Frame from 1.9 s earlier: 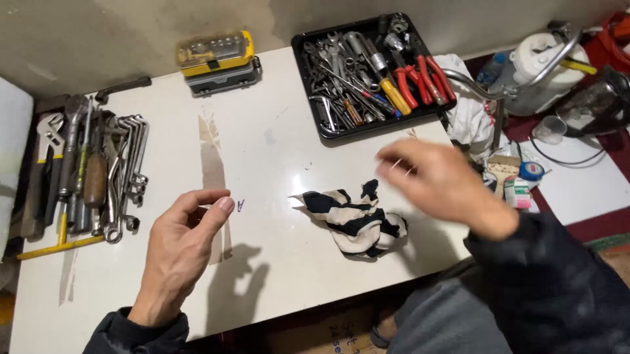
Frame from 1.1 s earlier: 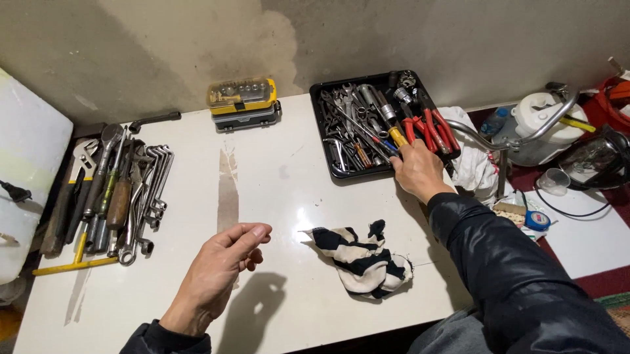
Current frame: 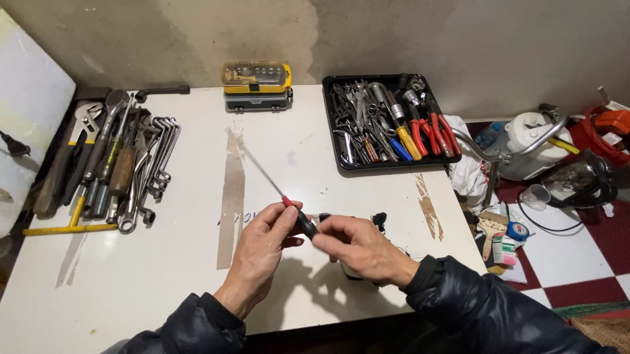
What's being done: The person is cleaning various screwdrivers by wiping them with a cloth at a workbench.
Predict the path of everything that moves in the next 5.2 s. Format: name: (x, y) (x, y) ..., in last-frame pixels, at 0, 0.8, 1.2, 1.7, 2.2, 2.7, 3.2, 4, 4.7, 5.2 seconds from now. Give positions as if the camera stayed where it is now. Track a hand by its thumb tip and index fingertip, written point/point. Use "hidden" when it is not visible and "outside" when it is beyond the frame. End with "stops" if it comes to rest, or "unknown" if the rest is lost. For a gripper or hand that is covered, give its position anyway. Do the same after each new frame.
black and white striped cloth: (376, 224) (316, 232) (324, 235) (323, 241) (327, 235) (357, 195) (327, 219) (320, 220) (328, 216) (324, 216)
long screwdriver with red and black handle: (278, 193) (310, 194) (317, 210) (315, 209) (333, 201) (333, 212) (323, 195) (331, 199) (330, 198) (339, 195)
left hand: (293, 209)/(304, 208) (311, 220)/(323, 223) (319, 234)/(327, 259) (318, 220)/(316, 241) (321, 237)/(318, 234) (319, 242)/(321, 237) (310, 223)/(324, 234) (319, 226)/(321, 221) (321, 229)/(320, 222) (319, 224)/(328, 230)
right hand: (316, 239)/(314, 247) (349, 194)/(331, 198) (344, 205)/(336, 202) (343, 204)/(328, 204) (340, 206)/(329, 199) (377, 148)/(368, 152) (344, 201)/(331, 203) (341, 188)/(336, 198) (350, 179)/(342, 187) (346, 188)/(339, 193)

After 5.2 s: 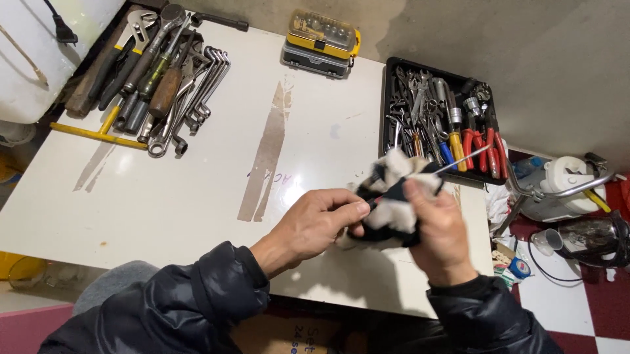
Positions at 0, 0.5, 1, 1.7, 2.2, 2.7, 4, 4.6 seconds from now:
black and white striped cloth: (392, 202) (418, 193) (410, 193) (400, 203) (427, 189) (382, 208) (419, 194) (398, 195)
long screwdriver with red and black handle: (411, 184) (399, 190) (404, 188) (403, 188) (397, 191) (400, 186) (386, 197) (387, 193)
left hand: (365, 207)/(369, 216) (361, 212)/(357, 212) (370, 217)/(364, 219) (368, 211)/(369, 218) (361, 203)/(363, 210) (364, 194)/(365, 231) (355, 206)/(359, 228) (357, 204)/(362, 219)
right hand: (404, 178)/(395, 182) (449, 154)/(435, 160) (436, 157)/(425, 160) (419, 165)/(409, 170) (463, 157)/(440, 148) (392, 187)/(383, 191) (454, 155)/(436, 160) (421, 159)/(409, 168)

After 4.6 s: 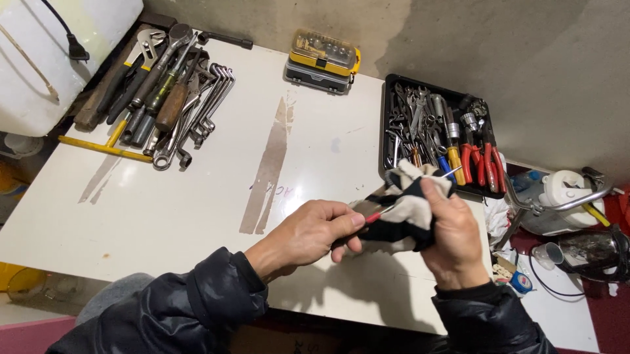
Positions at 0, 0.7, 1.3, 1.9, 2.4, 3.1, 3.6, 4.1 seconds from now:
black and white striped cloth: (402, 209) (386, 227) (408, 212) (382, 209) (385, 217) (406, 212) (395, 222) (416, 211)
long screwdriver with red and black handle: (391, 207) (395, 207) (396, 207) (378, 186) (391, 199) (406, 203) stops
left hand: (361, 217)/(366, 232) (369, 228)/(364, 223) (373, 228)/(370, 227) (362, 225)/(352, 212) (362, 233)/(356, 231) (364, 226)/(371, 247) (363, 237)/(357, 230) (362, 228)/(364, 235)
right hand: (423, 174)/(411, 183) (390, 204)/(378, 199) (418, 175)/(410, 178) (400, 194)/(369, 199) (380, 200)/(375, 210) (415, 174)/(408, 176) (390, 195)/(392, 203) (420, 174)/(419, 208)

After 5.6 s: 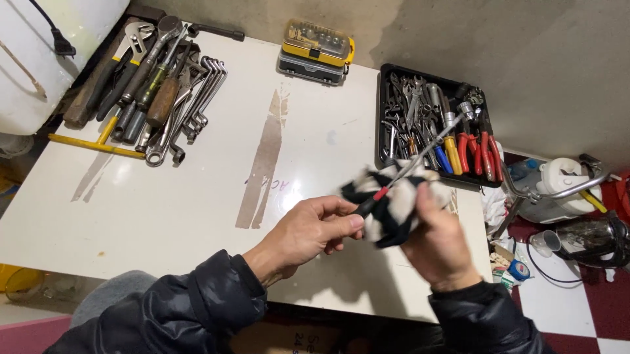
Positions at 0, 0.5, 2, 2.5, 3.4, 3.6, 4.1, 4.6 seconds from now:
black and white striped cloth: (394, 204) (385, 211) (374, 224) (360, 229) (370, 219) (369, 230) stops
long screwdriver with red and black handle: (396, 180) (402, 192) (380, 177) (334, 189) (321, 180) (316, 180) (331, 189) (330, 182)
left hand: (361, 220)/(362, 218) (365, 226)/(362, 230) (355, 235)/(345, 233) (348, 195)/(346, 212) (349, 196)/(347, 198) (348, 197)/(346, 197) (351, 209)/(351, 202) (345, 201)/(348, 194)
right hand: (423, 173)/(383, 171) (376, 205)/(377, 215) (358, 208)/(358, 217) (359, 241)/(340, 224) (356, 206)/(353, 217) (370, 190)/(367, 203) (356, 211)/(351, 216) (359, 228)/(376, 236)

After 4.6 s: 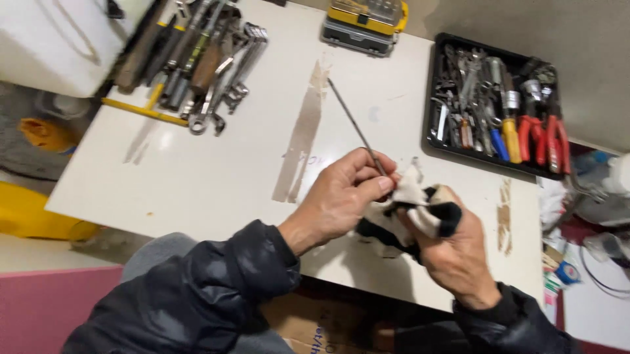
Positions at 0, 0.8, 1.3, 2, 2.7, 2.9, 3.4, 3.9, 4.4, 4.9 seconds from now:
black and white striped cloth: (411, 212) (413, 219) (398, 216) (365, 212) (370, 215) (370, 214) (371, 214) (363, 208) (361, 207) (374, 221)
long screwdriver with red and black handle: (374, 159) (349, 164) (334, 123) (181, 28) (191, 32) (191, 31) (185, 37) (190, 48) stops
left hand: (390, 181)/(394, 174) (377, 179)/(381, 182) (347, 136)/(346, 127) (185, 57)/(185, 60) (182, 48)/(178, 47) (185, 52)/(175, 46) (186, 79)/(171, 60) (149, 52)/(144, 49) (336, 178)/(341, 172) (358, 187)/(359, 195)
right hand: (402, 211)/(421, 220) (396, 217)/(403, 205) (397, 202)/(407, 190) (351, 229)/(364, 205) (353, 232)/(370, 209) (353, 230)/(370, 209) (354, 230)/(370, 209) (344, 221)/(360, 202) (351, 222)/(371, 185) (505, 150)/(507, 150)

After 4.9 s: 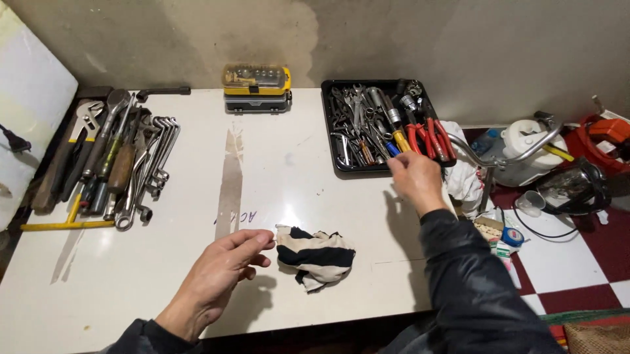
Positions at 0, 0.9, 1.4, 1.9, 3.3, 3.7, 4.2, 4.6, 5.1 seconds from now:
black and white striped cloth: (315, 258) (315, 258) (315, 258) (315, 258) (318, 213) (318, 231) (319, 234) (320, 214) (327, 233)
yellow-handled flathead screwdriver: (397, 132) (406, 133) (399, 137) (387, 142) (289, 213) (305, 236) (290, 212) (261, 204) (273, 204)
left hand: (268, 235)/(274, 241) (246, 220)/(258, 219) (230, 231)/(242, 229) (260, 224)/(268, 234) (283, 239)/(292, 227) (299, 250)/(315, 265) (288, 237)/(295, 230) (292, 218)/(282, 217) (300, 214)/(294, 223)
right hand: (390, 162)/(395, 160) (411, 149)/(424, 150) unknown

